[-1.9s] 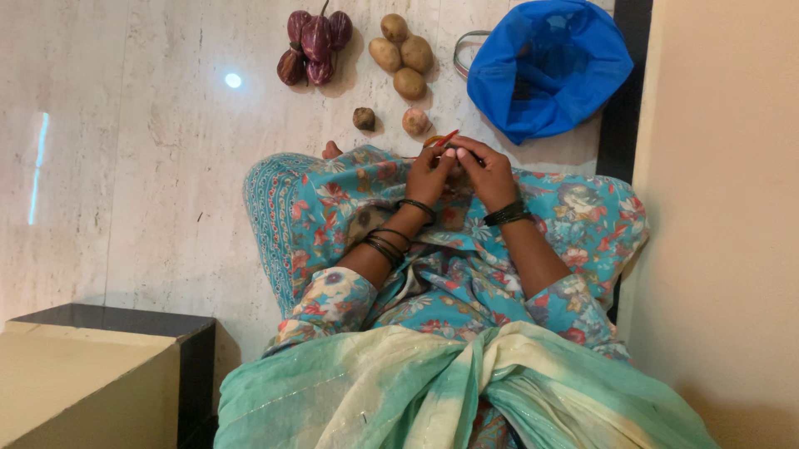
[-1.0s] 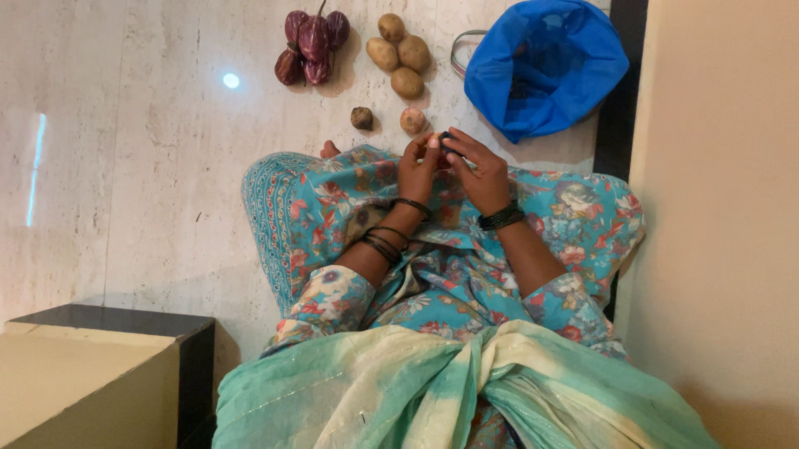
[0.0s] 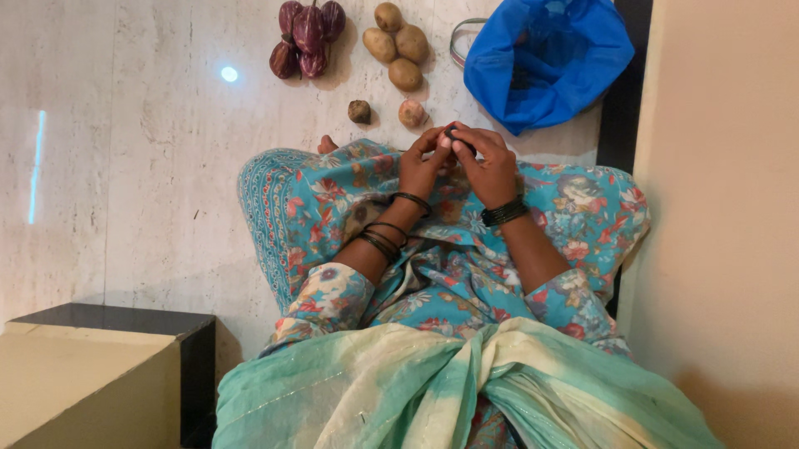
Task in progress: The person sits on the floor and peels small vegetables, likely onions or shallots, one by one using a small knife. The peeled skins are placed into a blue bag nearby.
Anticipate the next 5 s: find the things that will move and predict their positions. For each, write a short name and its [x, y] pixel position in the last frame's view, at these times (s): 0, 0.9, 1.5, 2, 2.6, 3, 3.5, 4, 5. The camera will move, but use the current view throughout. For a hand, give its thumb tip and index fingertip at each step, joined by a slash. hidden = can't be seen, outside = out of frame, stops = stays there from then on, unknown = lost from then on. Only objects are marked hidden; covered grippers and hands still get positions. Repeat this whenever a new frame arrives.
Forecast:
small dark blue cloth: [454, 135] [461, 142] [464, 147] [464, 150] [456, 148] [459, 146] [462, 144] [464, 144] [455, 146]
left hand: [445, 142]/[446, 131] [439, 141]/[446, 140] [444, 138]/[438, 128] [443, 142]/[444, 138] [436, 140]/[427, 133] [436, 141]/[444, 138] [446, 144]/[443, 135] [448, 145]/[443, 132] [454, 151]/[454, 145]

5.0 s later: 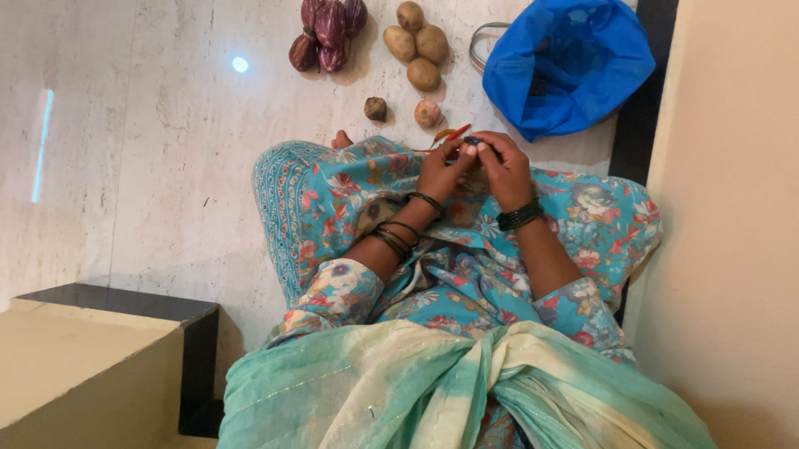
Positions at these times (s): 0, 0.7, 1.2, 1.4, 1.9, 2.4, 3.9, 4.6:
small pinkish-red onion: [469, 152] [453, 137] [463, 155] [467, 155] [459, 144] [465, 154] stops
left hand: [472, 148]/[472, 143] [456, 140]/[441, 129] [459, 148]/[462, 143] [464, 151]/[466, 146] [458, 144]/[454, 132] [472, 158]/[459, 141] [474, 158]/[458, 134] [474, 154]/[466, 144]

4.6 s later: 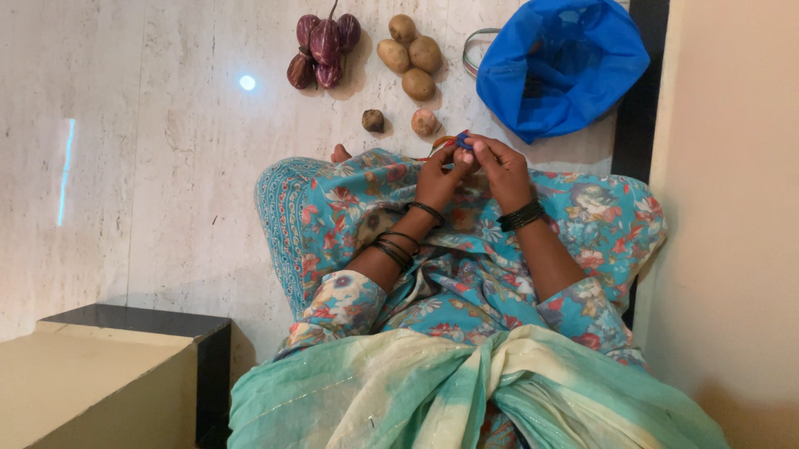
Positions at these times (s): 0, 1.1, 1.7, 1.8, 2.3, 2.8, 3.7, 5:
small pinkish-red onion: [463, 155] [462, 156] [455, 144] [449, 142] [455, 154] [462, 153] [456, 155] [462, 161]
small dark blue cloth: [464, 142] [466, 147] [472, 156] [467, 152] [466, 147] [478, 162] [461, 146] [466, 151]
left hand: [469, 158]/[462, 149] [467, 160]/[464, 145] [453, 144]/[445, 133] [448, 142]/[439, 133] [459, 155]/[456, 141] [460, 154]/[456, 136] [459, 154]/[456, 143] [462, 158]/[461, 153]

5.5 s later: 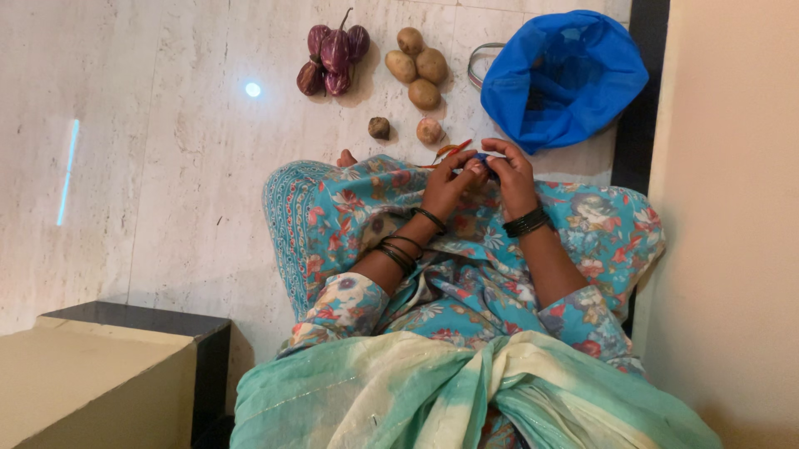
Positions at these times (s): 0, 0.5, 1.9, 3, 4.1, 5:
small pinkish-red onion: [477, 170] [475, 168] [455, 157] [483, 160] [464, 126] [464, 131]
small dark blue cloth: [486, 162] [482, 161] [473, 166] [502, 160] [466, 125] [483, 118]
left hand: [474, 168]/[474, 151] [469, 166]/[460, 149] [457, 152]/[447, 145] [476, 169]/[467, 146] [481, 216]/[476, 209] [478, 210]/[484, 190]
right hand: [493, 158]/[486, 144] [486, 155]/[473, 145] [478, 166]/[474, 152] [484, 157]/[487, 145] [457, 133]/[461, 110] [484, 124]/[474, 109]

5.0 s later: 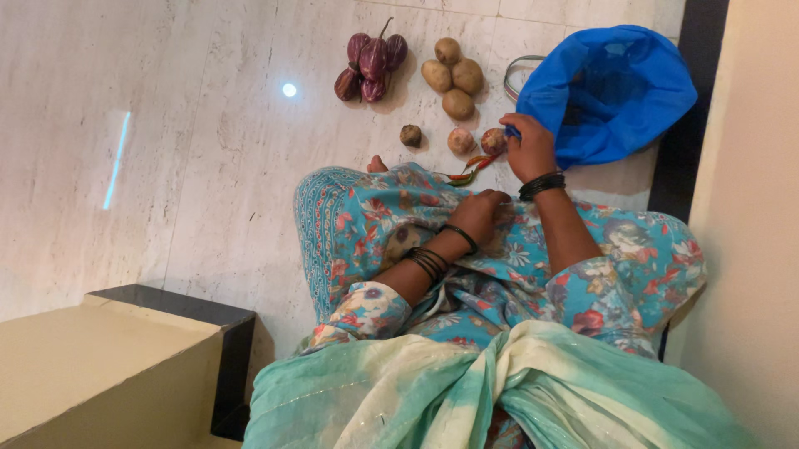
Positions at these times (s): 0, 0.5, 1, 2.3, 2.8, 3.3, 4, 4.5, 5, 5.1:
small dark blue cloth: [512, 131] hidden hidden hidden hidden [540, 180] [501, 210] [505, 215] [503, 216] [511, 209]
green chili: hidden hidden hidden [619, 102] [503, 180] [498, 187] [492, 196] [487, 200] [485, 196] [484, 189]
left hand: [500, 220]/[508, 201] [503, 220]/[511, 205] [501, 228]/[513, 212] [502, 209]/[507, 193] [484, 183]/[494, 187] [495, 193]/[497, 192] [494, 195]/[495, 191] [489, 196]/[491, 191] [487, 192]/[488, 188] [477, 184]/[479, 184]
right hand: [512, 136]/[504, 121] [603, 109]/[591, 100] [591, 123]/[604, 108] [609, 104]/[623, 92] [493, 195]/[492, 185] [547, 160]/[555, 142] [510, 206]/[505, 198] [495, 215]/[500, 200] [496, 214]/[502, 203] [503, 207]/[511, 197]

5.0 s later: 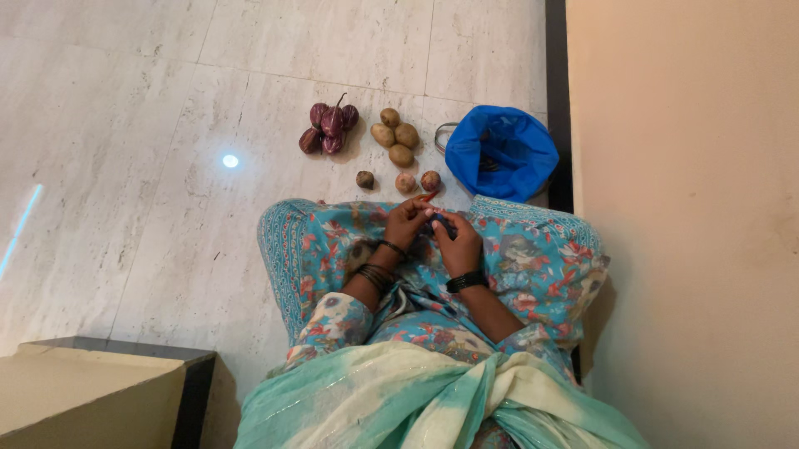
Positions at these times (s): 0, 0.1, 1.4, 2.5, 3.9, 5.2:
small dark blue cloth: [443, 224] [449, 218] [440, 228] [460, 216] [462, 208] [417, 219]
green chili: [427, 212] [425, 205] [420, 215] [433, 211] [448, 201] hidden
left hand: [428, 212]/[429, 209] [419, 204]/[421, 205] [426, 219]/[426, 227] [423, 210]/[422, 215] [431, 220]/[425, 221] [461, 305]/[457, 304]
right hand: [437, 223]/[441, 214] [442, 216]/[448, 208] [434, 229]/[434, 215] [450, 211]/[450, 205] [448, 208]/[449, 201] [417, 226]/[416, 217]

